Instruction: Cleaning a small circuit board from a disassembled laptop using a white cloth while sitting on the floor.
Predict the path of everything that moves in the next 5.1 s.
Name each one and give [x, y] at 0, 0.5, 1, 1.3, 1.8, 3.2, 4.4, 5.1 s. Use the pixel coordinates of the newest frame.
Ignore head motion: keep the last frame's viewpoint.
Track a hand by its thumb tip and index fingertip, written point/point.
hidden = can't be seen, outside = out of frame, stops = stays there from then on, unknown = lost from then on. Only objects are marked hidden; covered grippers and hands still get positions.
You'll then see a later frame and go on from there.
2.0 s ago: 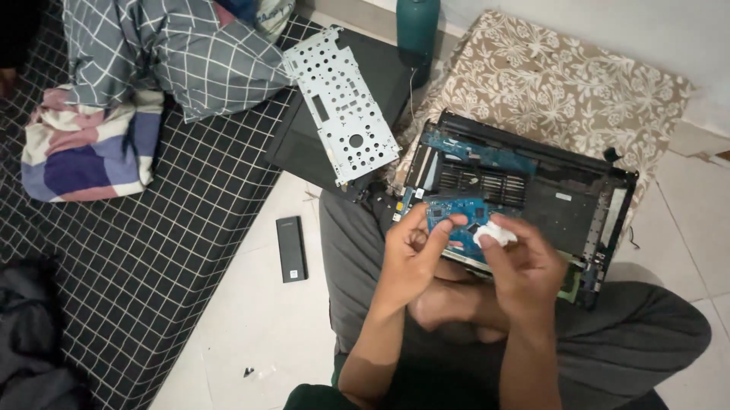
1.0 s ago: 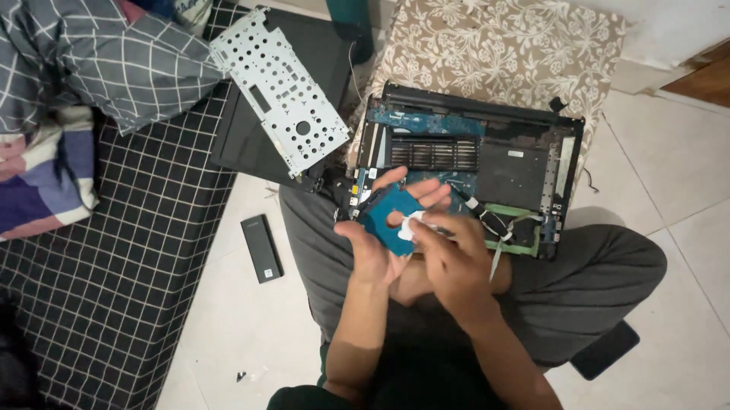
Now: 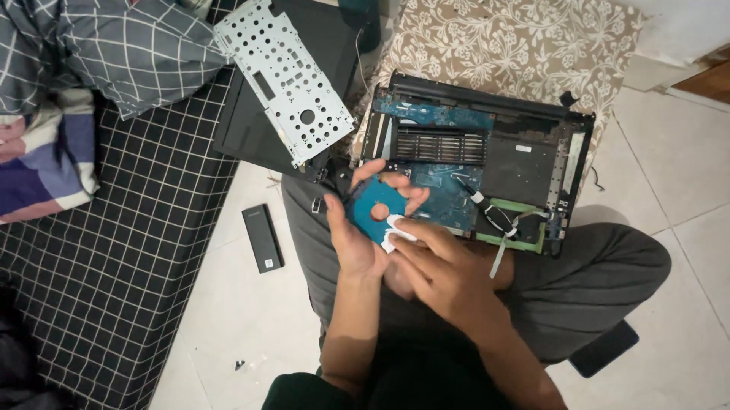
small blue circuit board: [379, 212] [380, 215] [380, 210] [381, 211] [389, 209] [393, 213] [394, 231] [400, 223]
crumpled white cloth: [395, 232] [404, 233] [400, 233] [412, 227] [415, 239] [406, 253] [399, 208] hidden
left hand: [324, 200]/[379, 164] [346, 215]/[381, 170] [381, 221]/[397, 178] [385, 218]/[400, 177] [404, 213]/[411, 177] [321, 223]/[397, 168] [337, 227]/[445, 173] [359, 224]/[448, 168]
right hand: [386, 256]/[383, 240] [395, 246]/[403, 219] [410, 243]/[397, 228] [411, 241]/[405, 233] [418, 244]/[425, 218] [409, 262]/[397, 263] [396, 219]/[400, 205] [410, 220]/[408, 216]

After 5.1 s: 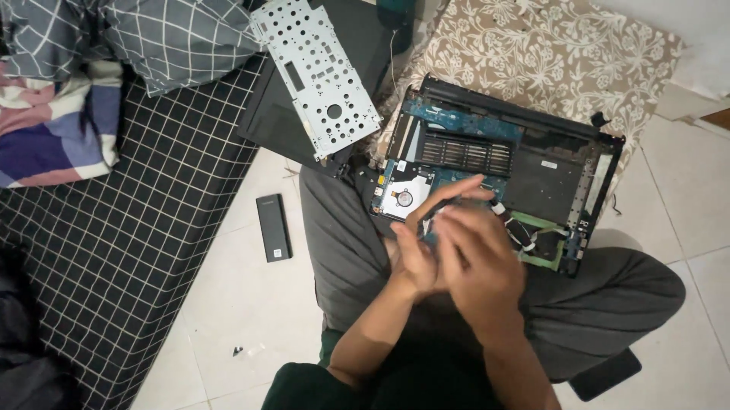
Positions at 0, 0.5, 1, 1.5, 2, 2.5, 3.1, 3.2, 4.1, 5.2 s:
small blue circuit board: [428, 225] [426, 221] [437, 218] [440, 243] [428, 255] [412, 238] [405, 226] [412, 223] [416, 220] [476, 194]
crumpled white cloth: hidden hidden hidden [448, 215] [438, 226] [413, 218] hidden hidden hidden [503, 236]
left hand: [388, 222]/[481, 176] [394, 207]/[472, 172] [411, 225]/[489, 188] [404, 226]/[481, 185] [395, 228]/[484, 210] [371, 202]/[462, 194] [362, 192]/[448, 169] [362, 196]/[451, 181] [364, 204]/[423, 185] [366, 182]/[423, 147]
right hand: [436, 224]/[436, 220] [428, 221]/[429, 219] [445, 237]/[438, 235] [450, 224]/[448, 221] [456, 243]/[441, 235] [386, 244]/[400, 226] [399, 242]/[396, 222] [397, 241]/[398, 225] [414, 252]/[409, 246] [493, 229]/[506, 227]

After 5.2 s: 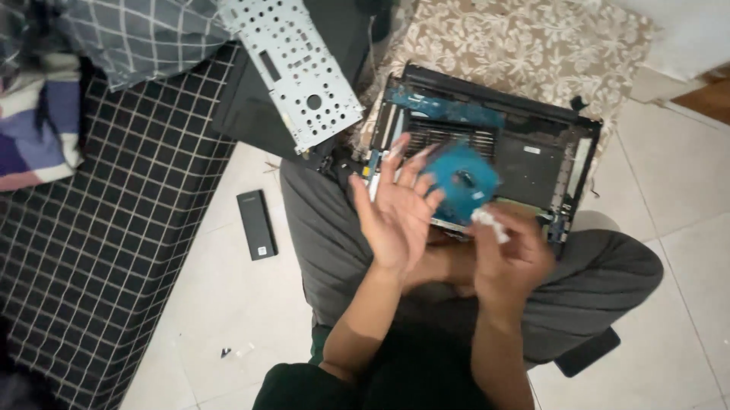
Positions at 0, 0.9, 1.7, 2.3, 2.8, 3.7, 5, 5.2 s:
small blue circuit board: [461, 182] [397, 205] [404, 221] [402, 230] [404, 233] [414, 236] [382, 216] [379, 218]
crumpled white cloth: [489, 223] [450, 221] [441, 221] [447, 241] [449, 243] hidden [413, 234] [442, 229]
left hand: [349, 175]/[406, 136] [348, 213]/[375, 138] [367, 201]/[399, 151] [369, 205]/[406, 156] [370, 208]/[407, 160] [385, 218]/[430, 169] [335, 205]/[349, 162] [332, 210]/[346, 167]
right hand: [479, 217]/[491, 214] [443, 223]/[445, 218] [445, 223]/[444, 215] [438, 243]/[447, 235] [439, 243]/[449, 239] [438, 244]/[458, 236] [418, 250]/[411, 245] [449, 244]/[451, 235]

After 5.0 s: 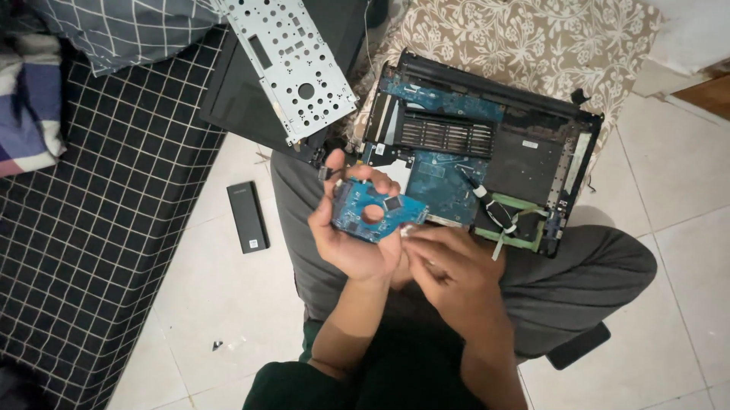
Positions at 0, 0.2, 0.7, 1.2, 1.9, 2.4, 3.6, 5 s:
small blue circuit board: [374, 212] [371, 214] [373, 226] [367, 224] [375, 226] [369, 220] [403, 216] [407, 206]
crumpled white cloth: [407, 231] [437, 226] [421, 220] [439, 214] [418, 212] [420, 221] [455, 231] [495, 224]
left hand: [326, 200]/[341, 155] [322, 205]/[337, 160] [332, 232]/[340, 180] [321, 224]/[323, 177] [336, 236]/[341, 187] [327, 219]/[333, 174] [362, 194]/[400, 156] [422, 206]/[413, 212]
right hand: [411, 248]/[404, 242] [444, 242]/[446, 233] [410, 230]/[421, 199] [438, 225]/[440, 219] [401, 231]/[416, 211] [411, 229]/[426, 215] [460, 239]/[455, 227] [510, 200]/[489, 185]

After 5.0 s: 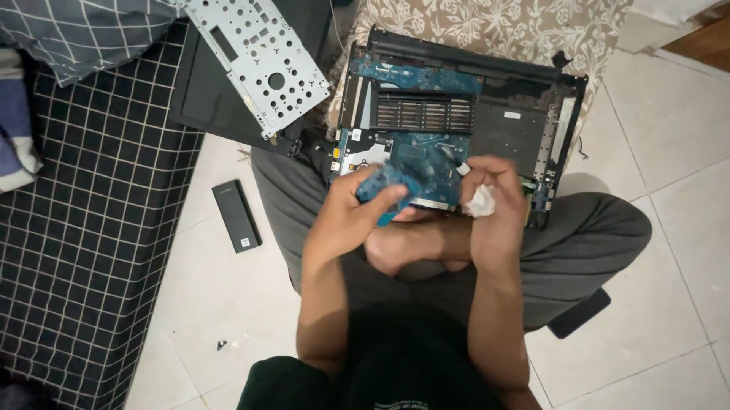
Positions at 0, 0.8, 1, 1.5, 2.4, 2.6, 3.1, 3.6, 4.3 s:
small blue circuit board: [387, 191] [400, 170] [394, 173] [392, 177] [381, 186] [383, 188] [389, 187] [388, 189] [400, 193]
crumpled white cloth: [480, 202] [421, 205] [427, 209] [452, 218] [433, 230] [432, 230] [433, 230] [434, 230] [442, 228]
left hand: [403, 190]/[394, 197] [400, 189]/[393, 128] [398, 202]/[381, 129] [389, 193]/[381, 131] [377, 208]/[368, 139] [379, 213]/[370, 143] [389, 211]/[370, 138] [388, 215]/[370, 138] [387, 222]/[385, 145]
right hand: [493, 175]/[471, 162] [415, 207]/[415, 197] [422, 208]/[418, 202] [439, 221]/[450, 207] [420, 228]/[423, 223] [422, 227]/[422, 222] [426, 222]/[425, 221] [427, 223]/[425, 222] [437, 219]/[438, 222]

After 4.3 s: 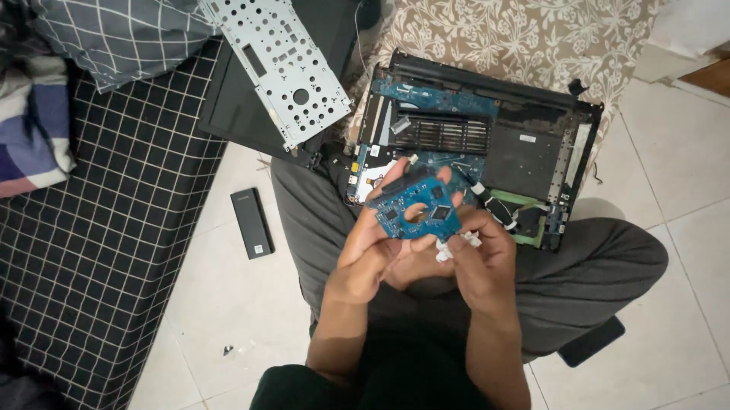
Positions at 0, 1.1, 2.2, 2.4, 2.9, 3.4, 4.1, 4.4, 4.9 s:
small blue circuit board: [416, 208] [417, 208] [423, 199] [420, 198] [423, 191] [393, 187] [373, 202] [382, 209] [380, 207]
crumpled white cloth: [456, 245] [455, 245] [469, 238] [466, 237] [465, 233] [424, 253] [413, 218] [401, 192] [391, 193]
left hand: [405, 236]/[404, 162] [400, 228]/[406, 163] [401, 210]/[409, 178] [400, 211]/[411, 181] [404, 198]/[399, 177] [352, 170]/[397, 130] [343, 189]/[384, 158] [344, 196]/[411, 159] [344, 198]/[412, 153]
right hand: [452, 235]/[453, 239] [451, 237]/[454, 234] [465, 228]/[469, 232] [462, 227]/[467, 231] [464, 221]/[470, 225] [414, 241]/[406, 240] [410, 227]/[414, 219] [394, 197]/[395, 190] [399, 202]/[390, 193]

